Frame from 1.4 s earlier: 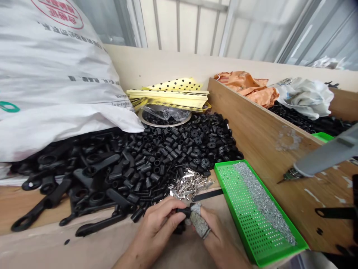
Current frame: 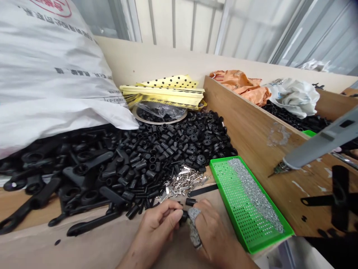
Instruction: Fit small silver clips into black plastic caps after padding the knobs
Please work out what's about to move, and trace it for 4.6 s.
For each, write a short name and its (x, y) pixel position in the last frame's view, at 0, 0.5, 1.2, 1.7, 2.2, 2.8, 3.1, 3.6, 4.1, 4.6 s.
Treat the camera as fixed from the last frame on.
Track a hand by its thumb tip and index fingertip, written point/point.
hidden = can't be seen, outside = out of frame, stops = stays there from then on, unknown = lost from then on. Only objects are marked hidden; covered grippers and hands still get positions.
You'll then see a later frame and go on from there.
black plastic cap: (183, 215) (181, 217) (181, 217) (183, 217) (184, 218) (182, 211) (179, 199) stops
left hand: (183, 210)/(184, 216) (181, 217)/(186, 217) (181, 206)/(180, 217) (181, 217)/(185, 218) (182, 216)/(184, 219) (182, 213)/(186, 213) (177, 200)/(180, 199) (164, 208)/(173, 205) (169, 190)/(172, 194) (176, 170)/(180, 166)
right hand: (193, 230)/(186, 227) (191, 223)/(184, 229) (197, 231)/(190, 231) (193, 221)/(192, 234) (197, 235)/(190, 236) (203, 227)/(192, 227) (206, 211)/(196, 206) (203, 208)/(194, 205) (203, 209)/(191, 200) (198, 221)/(185, 214)

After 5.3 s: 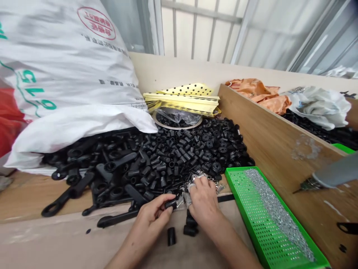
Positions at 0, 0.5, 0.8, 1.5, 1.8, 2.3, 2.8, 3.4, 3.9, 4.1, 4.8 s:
black plastic cap: (171, 203) (172, 202) (174, 201) (179, 200) (183, 205) (194, 218) (195, 218) (200, 227) (201, 226) (202, 227) (207, 230)
small silver clip: hidden hidden hidden (187, 200) (191, 207) hidden hidden hidden hidden hidden hidden
left hand: (171, 207)/(175, 199) (173, 204)/(178, 199) (184, 197)/(186, 200) (181, 195)/(181, 196) (184, 196)/(184, 201) (194, 214)/(198, 216) (195, 213)/(197, 214) (198, 227)/(206, 224) (204, 219)/(202, 227) (204, 220)/(203, 225) (208, 230)/(212, 230)
right hand: (194, 199)/(190, 195) (196, 198)/(191, 196) (190, 205)/(187, 206) (204, 208)/(195, 211) (208, 223)/(198, 225) (206, 220)/(197, 229) (212, 234)/(202, 232) (208, 226)/(203, 236) (220, 236)/(209, 236) (216, 241)/(205, 230) (226, 247)/(208, 231)

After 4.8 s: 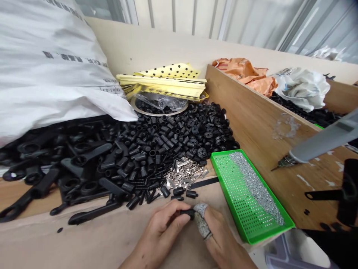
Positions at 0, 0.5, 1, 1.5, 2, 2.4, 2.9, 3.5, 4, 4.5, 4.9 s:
black plastic cap: (189, 214) (173, 217) stops
black plastic cap: (165, 191) (165, 191) (165, 191) (165, 190) (159, 204) (157, 206) (157, 202) (158, 204) (159, 207) (161, 202) (164, 203)
left hand: (188, 214)/(193, 213) (158, 218)/(159, 208) (170, 190)/(173, 193) (157, 195)/(167, 194) (150, 215)/(162, 212) (144, 225)/(156, 224) (143, 209)/(151, 211) (155, 194)/(156, 202) (164, 186)/(161, 199) (155, 203)/(163, 203) (162, 205)/(172, 200)
right hand: (206, 227)/(189, 215) (208, 222)/(197, 211) (206, 208)/(193, 191) (205, 212)/(191, 200) (200, 218)/(184, 205) (197, 211)/(183, 204) (180, 199)/(168, 198) (175, 204)/(166, 203) (177, 203)/(168, 202) (193, 207)/(182, 207) (188, 207)/(181, 215)

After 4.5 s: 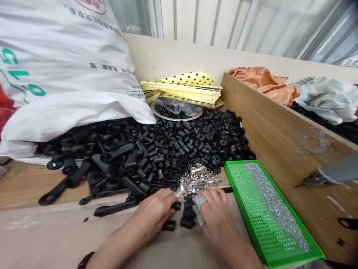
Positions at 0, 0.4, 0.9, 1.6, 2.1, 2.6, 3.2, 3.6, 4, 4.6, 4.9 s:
black plastic cap: (176, 205) (181, 207) (189, 213) (190, 217) (192, 226) (186, 224) stops
black plastic cap: (169, 225) (169, 225) hidden hidden hidden (168, 226) (168, 218) (168, 215) (170, 210) (172, 201) (178, 204)
left hand: (170, 206)/(178, 207) (179, 209)/(188, 205) (190, 216)/(195, 215) (187, 221)/(196, 213) (189, 228)/(199, 224) (170, 229)/(175, 218) (167, 221)/(172, 216) (166, 219)/(173, 214) (168, 214)/(176, 207) (173, 205)/(177, 197) (181, 211)/(183, 204)
right hand: (208, 215)/(198, 214) (203, 215)/(196, 221) (210, 224)/(198, 223) (206, 225)/(196, 221) (208, 239)/(196, 236) (226, 243)/(211, 227) (192, 206)/(185, 204) (188, 193)/(184, 190) (189, 190)/(185, 189) (190, 196)/(183, 193) (192, 210)/(181, 204)

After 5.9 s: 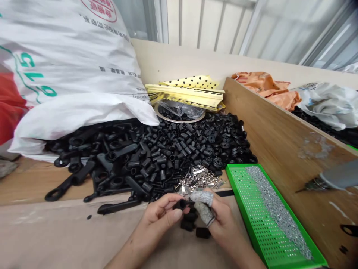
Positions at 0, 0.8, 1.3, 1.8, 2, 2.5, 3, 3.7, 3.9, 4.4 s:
black plastic cap: (181, 204) (188, 217) (188, 220) (192, 228) (194, 231) (199, 222) (200, 224) (207, 223) (208, 226) (210, 228)
left hand: (182, 210)/(186, 201) (191, 220)/(196, 211) (191, 225)/(197, 218) (196, 232)/(204, 228) (195, 239)/(203, 228) (199, 226)/(205, 217) (199, 228)/(209, 220) (208, 223)/(214, 223) (213, 230)/(217, 226) (213, 233)/(219, 227)
right hand: (201, 208)/(192, 210) (207, 227)/(195, 226) (205, 235)/(195, 239) unknown

